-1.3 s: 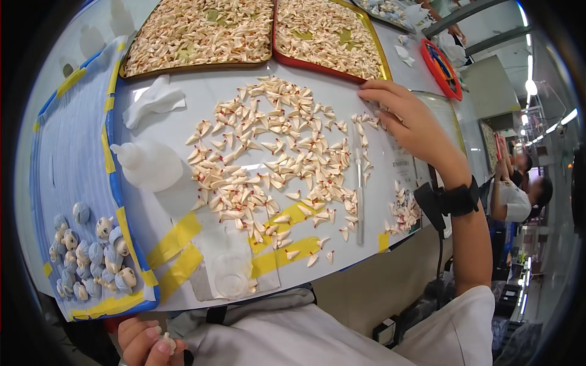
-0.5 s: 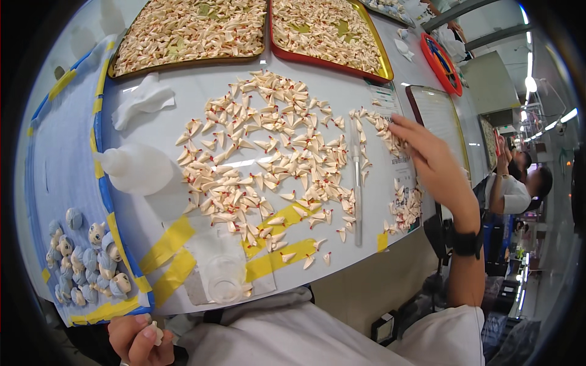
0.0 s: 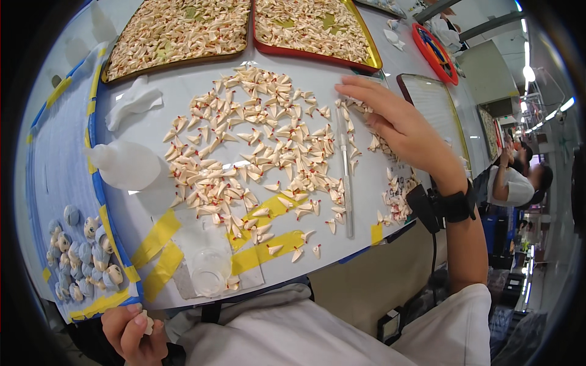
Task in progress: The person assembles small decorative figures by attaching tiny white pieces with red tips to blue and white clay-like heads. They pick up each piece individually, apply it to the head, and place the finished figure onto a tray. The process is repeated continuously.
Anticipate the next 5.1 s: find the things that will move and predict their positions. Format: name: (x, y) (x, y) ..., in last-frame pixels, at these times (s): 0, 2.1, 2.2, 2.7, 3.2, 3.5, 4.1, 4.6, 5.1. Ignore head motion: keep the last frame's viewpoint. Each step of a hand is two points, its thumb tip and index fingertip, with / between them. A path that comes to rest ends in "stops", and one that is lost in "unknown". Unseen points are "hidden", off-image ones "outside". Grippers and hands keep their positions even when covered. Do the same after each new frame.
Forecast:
silver craft knife: (346, 173) (346, 173) (346, 173) (346, 173) (346, 173) (343, 172) (327, 166) (359, 161) (355, 161)
small pile of white red-tipped pieces: (377, 137) (380, 167) (380, 168) (374, 169) (374, 155) (374, 155) (374, 155) (381, 146) (380, 161)
left hand: (150, 321)/(133, 315) (146, 317)/(137, 312) (147, 317)/(137, 312) (153, 316)/(142, 313) stops
right hand: (378, 119)/(345, 92) (383, 209)/(413, 160) (379, 207)/(410, 157) (363, 203)/(384, 142) (374, 189)/(375, 162) (357, 213)/(351, 192) (351, 206)/(340, 188) (378, 198)/(365, 177) (374, 209)/(356, 190)

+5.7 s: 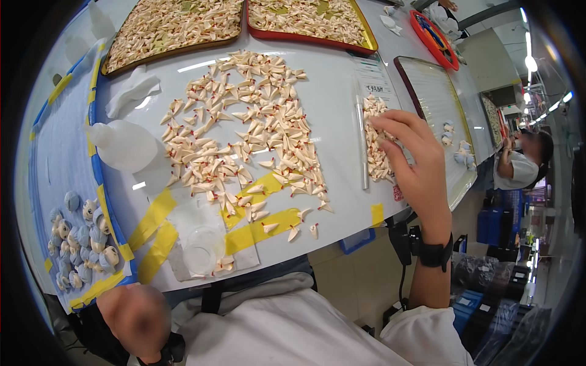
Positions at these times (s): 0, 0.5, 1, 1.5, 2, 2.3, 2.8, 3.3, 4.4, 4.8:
blue-haired doll head: hidden hidden (162, 316) (181, 332) (186, 322) (184, 319) (204, 322) (224, 333) (216, 331) (214, 329)
white ear piece with red tip: hidden (382, 133) (415, 135) (312, 229) (222, 245) (220, 242) (236, 348) (244, 349) (236, 333) (227, 333)
white ear piece with red tip: hidden hidden hidden hidden hidden hidden hidden hidden (310, 163) (337, 139)
left hand: (147, 300)/(137, 296) (153, 303)/(139, 299) (181, 321)/(150, 309) (204, 349)/(180, 324) (201, 353)/(184, 312) (203, 350)/(181, 304) (227, 354)/(197, 308) (238, 352)/(213, 314) (252, 345)/(221, 320) (240, 341)/(210, 316)
right hand: (393, 143)/(384, 125) (398, 134)/(393, 127) (420, 140)/(421, 131) (319, 229)/(327, 213) (244, 237)/(224, 236) (245, 237)/(222, 236) (232, 356)/(243, 340) (239, 350)/(255, 340) (327, 167)/(319, 153) (353, 148)/(347, 136)

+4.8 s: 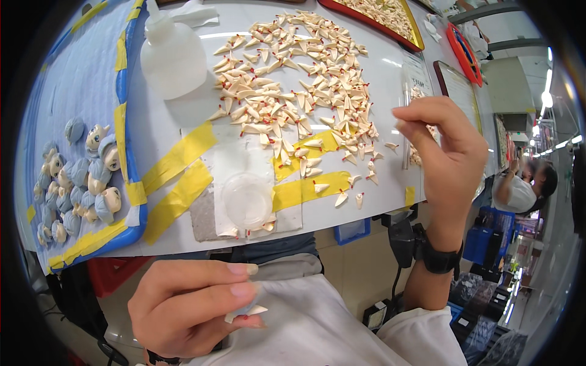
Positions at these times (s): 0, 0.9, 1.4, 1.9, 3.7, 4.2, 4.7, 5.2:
blue-haired doll head: (240, 306) (200, 294) (197, 304) (217, 306) (405, 194) (480, 153) hidden hidden
white ear piece with red tip: (257, 310) (211, 314) hidden hidden hidden hidden hidden hidden
white ear piece with red tip: (396, 113) (448, 144) (368, 167) (271, 204) hidden hidden hidden hidden
white ear piece with red tip: hidden hidden hidden hidden hidden hidden (425, 133) (448, 144)
left hand: (268, 321)/(240, 288) (232, 323)/(201, 287) (240, 333)/(219, 317) (255, 350)/(218, 332) (169, 279)/(106, 233) (53, 215)/(41, 180) (56, 186)/(56, 158) outside
right hand: (407, 125)/(407, 111) (468, 155)/(468, 147) (369, 175)/(390, 159) (305, 194)/(289, 197) (412, 213)/(412, 163) (477, 162)/(479, 146) (434, 140)/(434, 132) (455, 141)/(457, 135)

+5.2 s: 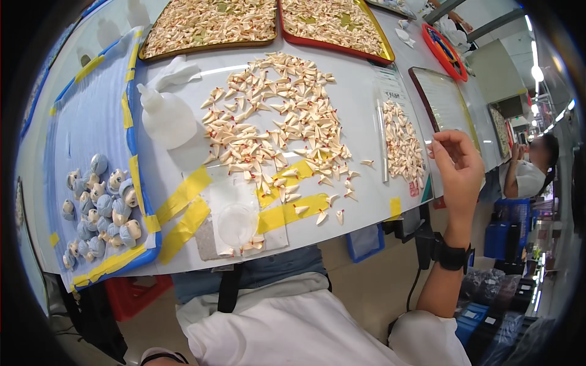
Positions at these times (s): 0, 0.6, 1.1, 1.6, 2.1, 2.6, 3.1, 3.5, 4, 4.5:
white ear piece with red tip: (430, 148) (443, 179) (460, 207) (459, 219) (446, 191) (418, 229) (398, 254) hidden hidden hidden
left hand: outside outside outside (410, 364)/(406, 365) (319, 345)/(322, 342) (241, 292)/(241, 292) (213, 287)/(217, 281) (209, 280)/(215, 277) (210, 276)/(217, 275) (211, 275)/(218, 274)
right hand: (437, 144)/(439, 138) (451, 177)/(453, 168) (461, 210)/(463, 202) (459, 221)/(462, 212) (449, 195)/(451, 190) (423, 237)/(428, 229) (401, 256)/(403, 250) (435, 345)/(452, 342) outside (451, 360)/(439, 364)

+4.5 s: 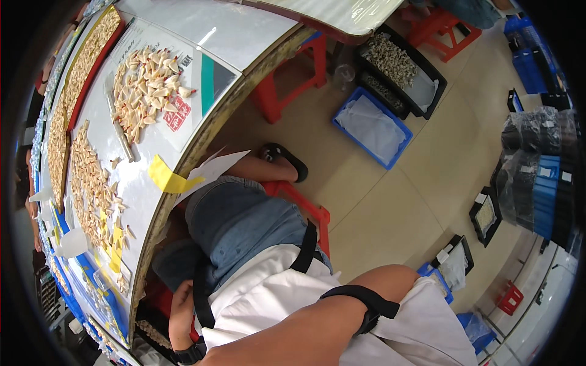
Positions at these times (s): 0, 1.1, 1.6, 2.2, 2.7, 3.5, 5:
left hand: (196, 289)/(202, 286) (180, 297)/(179, 282) (121, 322)/(130, 304) (137, 309)/(135, 301) (267, 148)/(270, 152) (262, 143)/(265, 146) (173, 222)/(176, 216)
right hand: outside (192, 302)/(193, 301) (326, 187)/(325, 187) (300, 183)/(299, 181) (290, 170)/(290, 170) (297, 175)/(298, 175) (314, 178)/(313, 178)

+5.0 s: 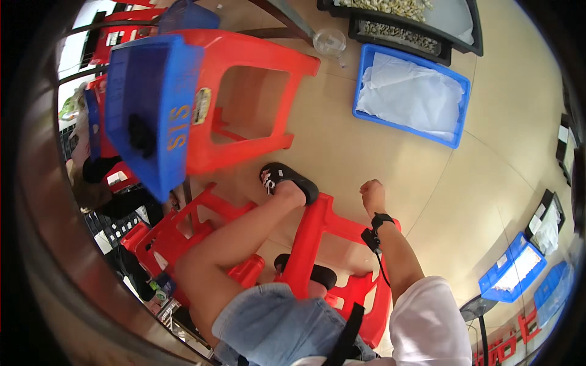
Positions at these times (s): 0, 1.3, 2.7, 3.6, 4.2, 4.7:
left hand: (220, 326)/(224, 314) outside outside outside outside outside
right hand: (365, 190)/(363, 190) (395, 231)/(397, 231) outside outside outside outside

